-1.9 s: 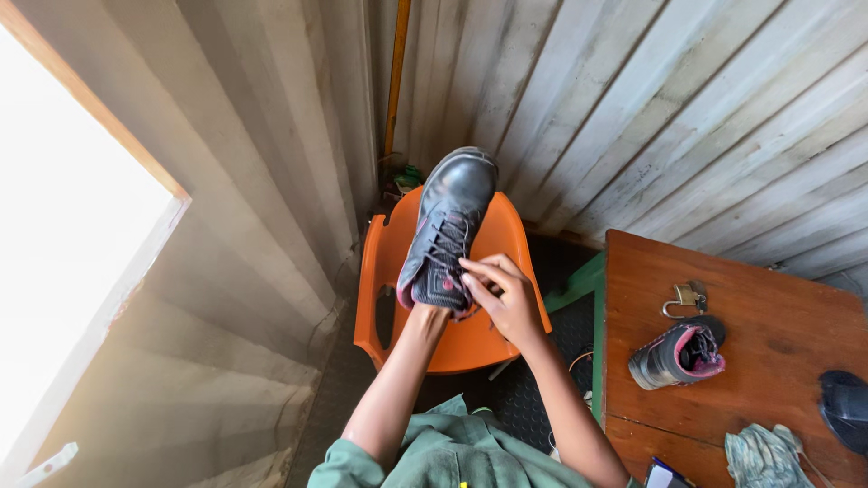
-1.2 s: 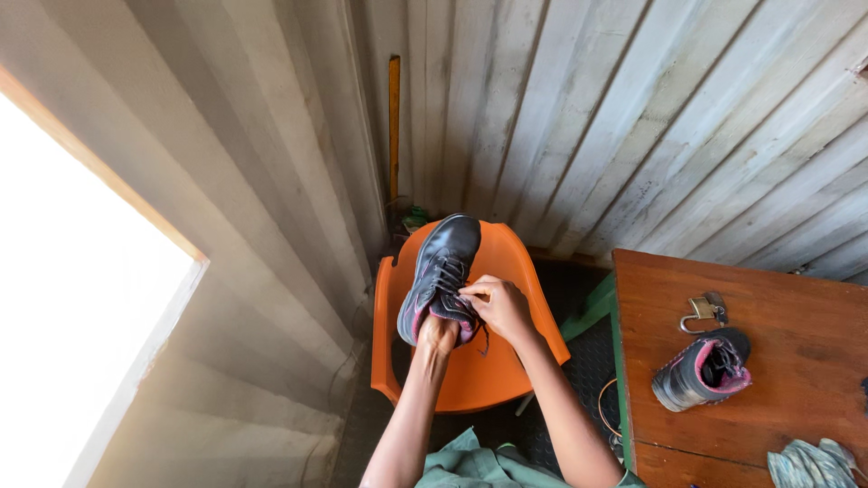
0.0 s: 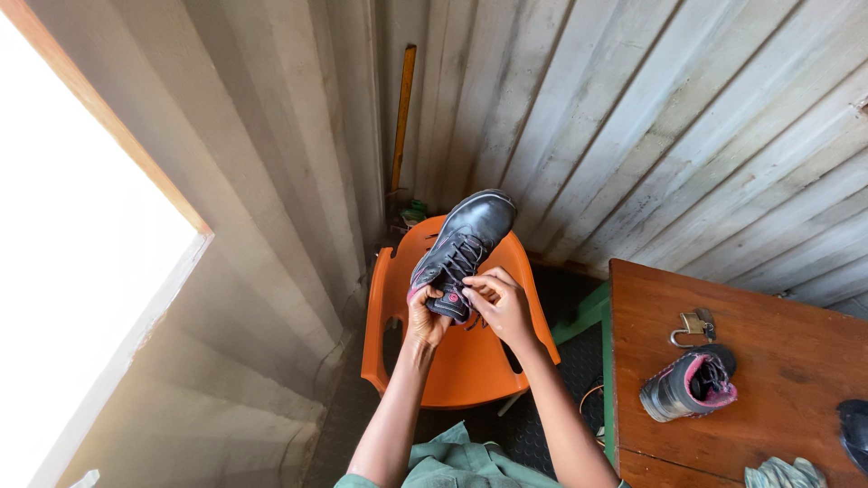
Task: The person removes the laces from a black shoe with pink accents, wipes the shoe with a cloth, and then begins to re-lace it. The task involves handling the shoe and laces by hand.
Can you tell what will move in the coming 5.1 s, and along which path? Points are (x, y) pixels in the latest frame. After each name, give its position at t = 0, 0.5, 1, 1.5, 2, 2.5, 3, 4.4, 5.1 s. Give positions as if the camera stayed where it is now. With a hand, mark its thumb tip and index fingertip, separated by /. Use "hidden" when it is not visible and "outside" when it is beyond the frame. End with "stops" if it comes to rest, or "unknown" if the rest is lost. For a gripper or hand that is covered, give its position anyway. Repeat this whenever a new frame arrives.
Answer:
black shoe with pink accents: (461, 251) (466, 249) (465, 250) (474, 258) (470, 250) (475, 253) (474, 260) (523, 275) (536, 277)
black and pink shoelace: (462, 266) (467, 264) (467, 269) (479, 275) (471, 273) (474, 276) (486, 275) (515, 283) (513, 276)
left hand: (439, 291)/(442, 276) (443, 292)/(448, 274) (441, 293)/(447, 275) (456, 299)/(457, 292) (437, 292)/(445, 271) (445, 295)/(450, 281) (462, 299)/(469, 300) (483, 290)/(498, 280) (500, 314)/(504, 301)
right hand: (467, 291)/(466, 282) (472, 291)/(477, 286) (472, 299)/(472, 291) (481, 301)/(482, 298) (487, 297)/(485, 290) (480, 299)/(488, 290) (484, 300)/(497, 284) (548, 291)/(514, 287) (550, 306)/(529, 293)

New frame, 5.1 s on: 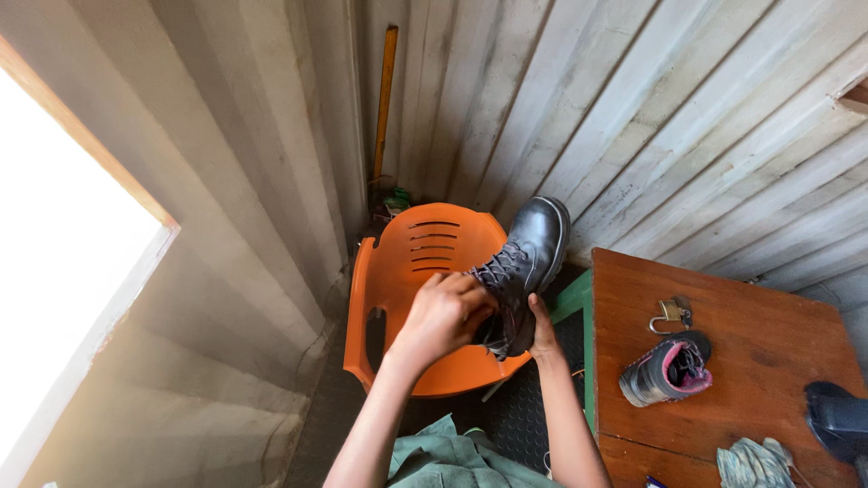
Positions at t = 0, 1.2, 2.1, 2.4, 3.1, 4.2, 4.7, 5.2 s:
black shoe with pink accents: (522, 268) (511, 285) (519, 288) (511, 295) (510, 291) (503, 310) (520, 304) (522, 305)
black and pink shoelace: (499, 271) (494, 290) (504, 282) (492, 303) (498, 289) (477, 310) (499, 303) (507, 310)
left hand: (486, 310)/(490, 296) (476, 321)/(487, 310) (488, 303)/(497, 289) (461, 282)/(467, 261) (474, 311)/(480, 296) (439, 271)/(442, 253) (468, 310)/(475, 298) (491, 333)/(499, 318)
right hand: (536, 298)/(515, 285) (534, 309)/(511, 298) (539, 306)/(511, 299) (531, 313)/(504, 304) (533, 310)/(505, 305) (533, 328)/(509, 307) (546, 321)/(519, 312) (546, 320)/(520, 313)

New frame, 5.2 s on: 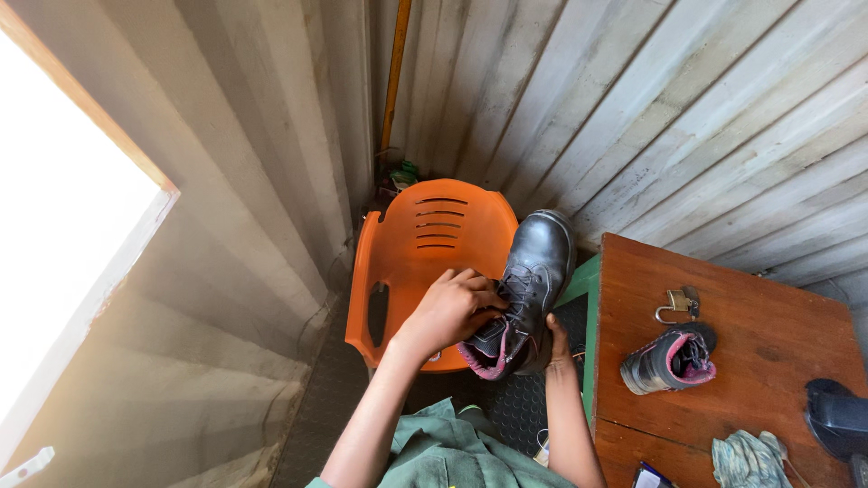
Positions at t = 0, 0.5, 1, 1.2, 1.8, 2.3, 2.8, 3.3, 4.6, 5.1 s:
black shoe with pink accents: (526, 290) (529, 293) (573, 286) (574, 279) (536, 261) (504, 243) (481, 247) (485, 258) (503, 259) (507, 260)
black and pink shoelace: (514, 296) (518, 288) (559, 289) (566, 276) (527, 275) (507, 271) (499, 259) (512, 271) (508, 274) (505, 272)
left hand: (496, 318)/(505, 303) (485, 273)/(478, 271) (430, 256)/(421, 256) (493, 305)/(511, 319) (455, 273)/(502, 267) (434, 274)/(478, 265) (478, 300)/(491, 297) (498, 330)/(496, 327) (473, 315)/(477, 308) (468, 318)/(473, 310)
right hand: (550, 306)/(523, 298) (551, 312)/(520, 295) (586, 307)/(555, 280) (593, 306)/(564, 278) (573, 297)/(593, 260) (584, 293)/(550, 299) (548, 295)/(549, 283) (508, 291)/(510, 288) (513, 272)/(508, 250) (498, 305)/(499, 287)

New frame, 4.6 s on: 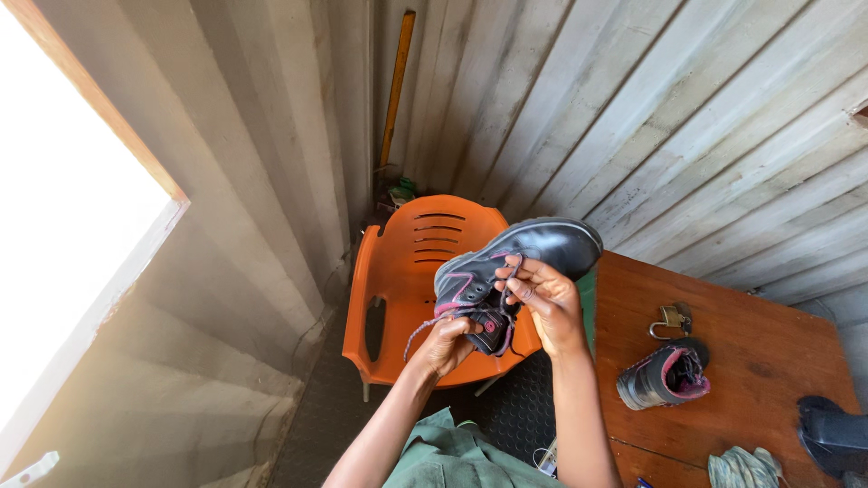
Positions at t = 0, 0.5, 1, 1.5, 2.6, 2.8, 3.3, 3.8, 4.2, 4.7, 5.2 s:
black shoe with pink accents: (502, 271) (506, 273) (492, 279) (486, 265) (454, 261) (459, 257) (464, 261) (466, 256) (464, 254) (460, 256) (448, 251)
black and pink shoelace: (507, 286) (505, 284) (503, 290) (478, 271) (454, 269) (460, 268) (465, 269) (465, 266) (472, 276) stops
left hand: (472, 327)/(476, 320) (467, 330)/(472, 321) (479, 340)/(489, 322) (440, 314)/(445, 313) (424, 299)/(434, 278) (415, 290)/(436, 279) (382, 293)/(439, 273) (374, 291)/(442, 270) (368, 290)/(437, 266) (367, 292)/(437, 267) (380, 289)/(424, 269)
right hand: (513, 284)/(507, 262) (498, 316)/(499, 298) (488, 280)/(495, 269) (480, 303)/(484, 279) (488, 350)/(479, 329) (479, 302)/(479, 285) (477, 296)/(478, 293) (466, 308)/(473, 288) (519, 284)/(507, 285) (486, 288)/(489, 286) (547, 280)/(526, 277)

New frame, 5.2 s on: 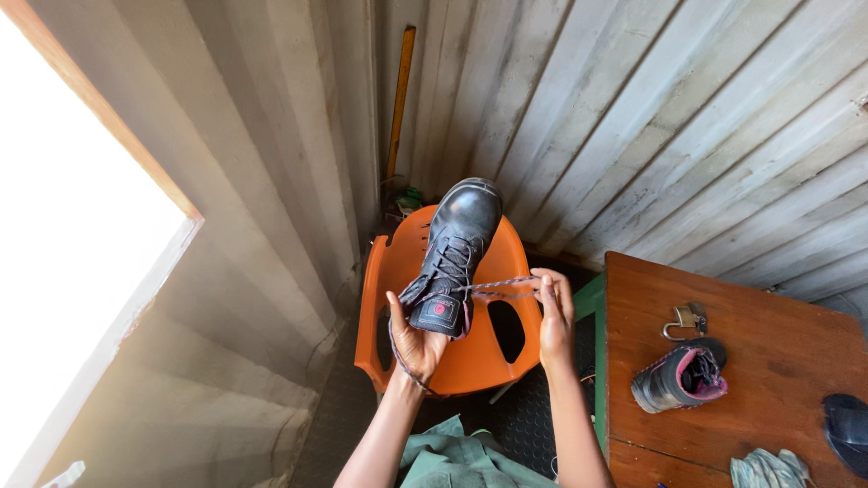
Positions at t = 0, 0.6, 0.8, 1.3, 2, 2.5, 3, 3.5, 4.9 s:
black shoe with pink accents: (453, 256) (439, 255) (444, 259) (452, 264) (456, 277) (457, 276) (464, 278) (466, 288) (469, 313)
black and pink shoelace: (471, 279) (451, 277) (443, 269) (458, 270) (472, 282) (471, 281) (472, 285) (470, 289) (496, 305)
left hand: (387, 295)/(430, 275) (385, 294)/(424, 276) (389, 297)/(421, 279) (408, 305)/(435, 290) (437, 312)/(457, 309) (460, 322)/(465, 324) (441, 301)/(461, 302) (461, 311)/(476, 317) (481, 346)/(477, 345)
right hand: (551, 283)/(531, 280) (586, 299)/(566, 323) (520, 303)/(524, 295) (449, 293)/(452, 284) (476, 289)/(478, 312) (475, 299)/(478, 296) (469, 314)/(474, 305) (469, 291)/(475, 285) (509, 271)/(507, 266)

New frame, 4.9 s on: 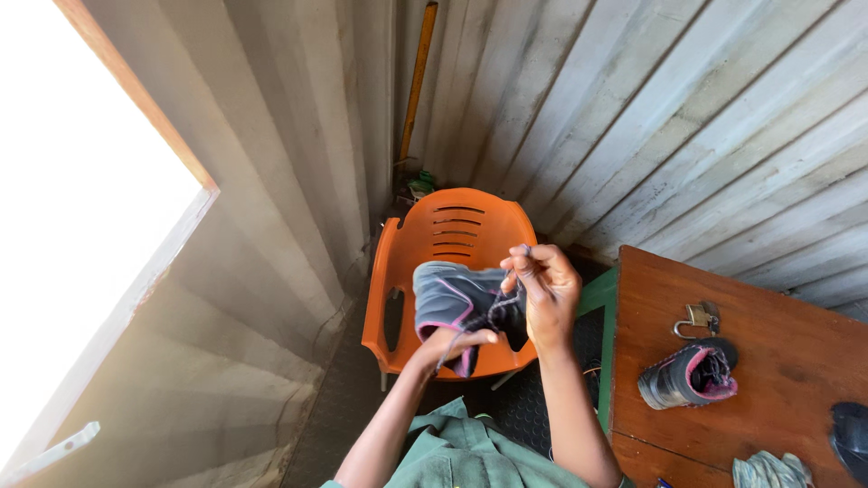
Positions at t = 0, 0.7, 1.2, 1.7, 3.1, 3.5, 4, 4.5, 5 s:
black shoe with pink accents: (475, 301) (478, 307) (469, 290) (459, 285) (448, 280) (450, 281) (422, 267) (453, 278) (448, 279)
black and pink shoelace: (506, 294) (472, 307) (463, 287) (465, 286) (460, 278) (465, 288) (457, 293) (468, 282) (469, 281)
left hand: (485, 335)/(481, 333) (411, 281)/(477, 290) (424, 303)/(471, 300) (431, 307)/(467, 304) (429, 323)/(467, 304) (416, 304)/(464, 296) (380, 289)/(415, 273) (443, 316)/(448, 317) (457, 323)/(455, 313)
right hand: (521, 260)/(518, 255) (583, 260)/(566, 262) (463, 311)/(463, 303) (486, 303)/(485, 299) (459, 303)/(459, 290) (482, 307)/(484, 303) (547, 297)/(553, 295) (482, 303)/(486, 292) (473, 301)/(477, 296)

